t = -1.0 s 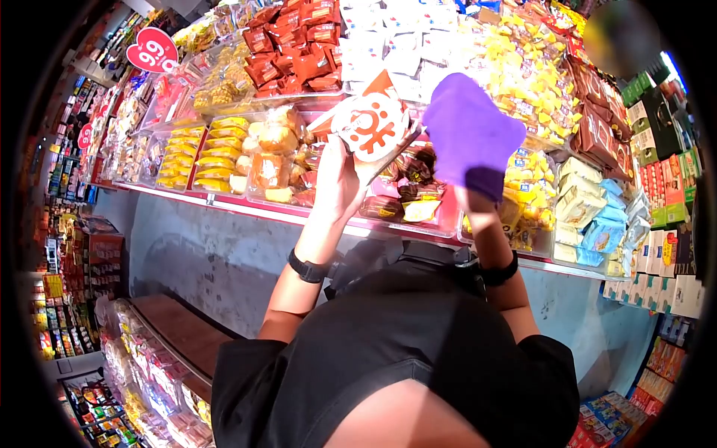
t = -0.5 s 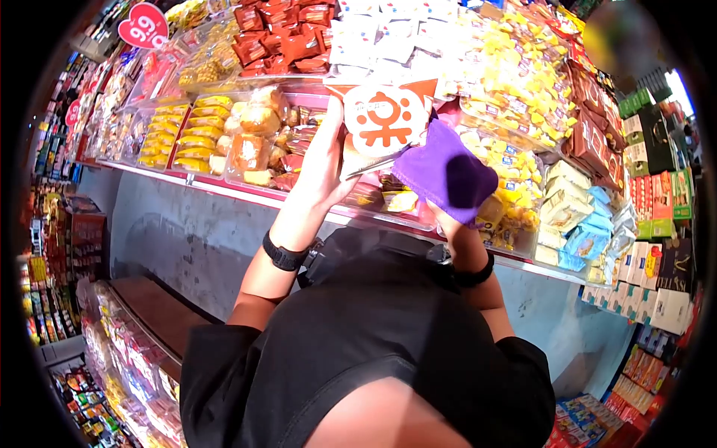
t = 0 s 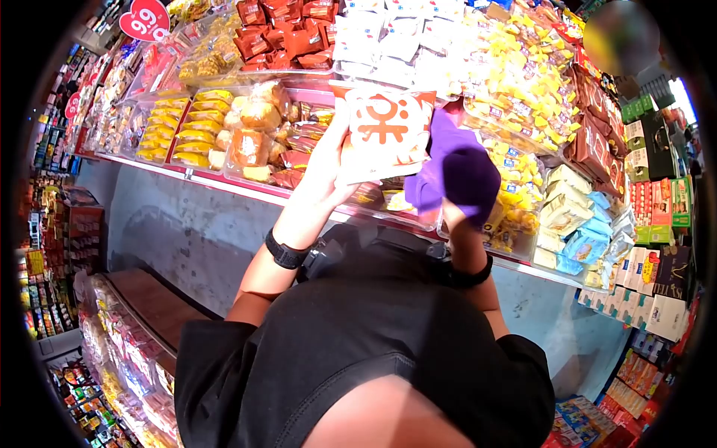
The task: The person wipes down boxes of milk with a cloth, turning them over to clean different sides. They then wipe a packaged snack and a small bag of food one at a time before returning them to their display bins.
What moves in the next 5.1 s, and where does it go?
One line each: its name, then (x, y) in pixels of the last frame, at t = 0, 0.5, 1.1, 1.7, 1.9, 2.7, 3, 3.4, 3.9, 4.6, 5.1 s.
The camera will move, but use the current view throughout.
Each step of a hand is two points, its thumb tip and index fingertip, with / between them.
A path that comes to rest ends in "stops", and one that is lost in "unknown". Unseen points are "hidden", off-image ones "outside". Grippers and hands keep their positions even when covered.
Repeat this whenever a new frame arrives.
red and white snack bag: (383, 129) (375, 116) (401, 137) (400, 120) (411, 136) (420, 149) (424, 140) (374, 114) (394, 150) (366, 130) (409, 137)
purple cloth: (455, 170) (431, 150) (435, 146) (424, 165) (445, 173) (465, 170) (453, 155) (403, 185) (433, 215) (431, 186) (444, 162)
left hand: (323, 103)/(377, 97) (339, 94)/(377, 89) (403, 177)/(391, 119) (390, 166)/(372, 111) (397, 175)/(385, 117) (391, 125)/(382, 90) (410, 160)/(415, 104) (318, 122)/(363, 94) (374, 185)/(381, 168) (381, 145)/(356, 92) (424, 162)/(386, 86)
right hand: (433, 171)/(446, 148) (401, 164)/(402, 138) (405, 156)/(405, 127) (411, 158)/(409, 126) (426, 163)/(424, 132) (457, 153)/(433, 130) (414, 159)/(415, 123) (389, 202)/(387, 157) (399, 212)/(394, 177) (405, 187)/(392, 164) (415, 172)/(408, 143)

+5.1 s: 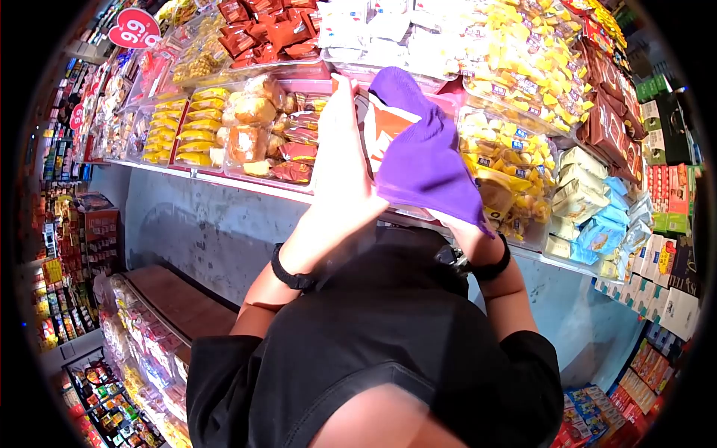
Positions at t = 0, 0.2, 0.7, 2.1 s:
red and white snack bag: (383, 130) (380, 116) (366, 122) (361, 149)
purple cloth: (428, 155) (446, 143) (449, 146) (481, 170)
left hand: (404, 156)/(344, 77) (392, 172)/(303, 79) (366, 148)/(344, 106) (358, 160)/(350, 142)
right hand: (394, 168)/(386, 135) (408, 147)/(412, 124) (420, 131)/(414, 131) (490, 160)/(488, 147)

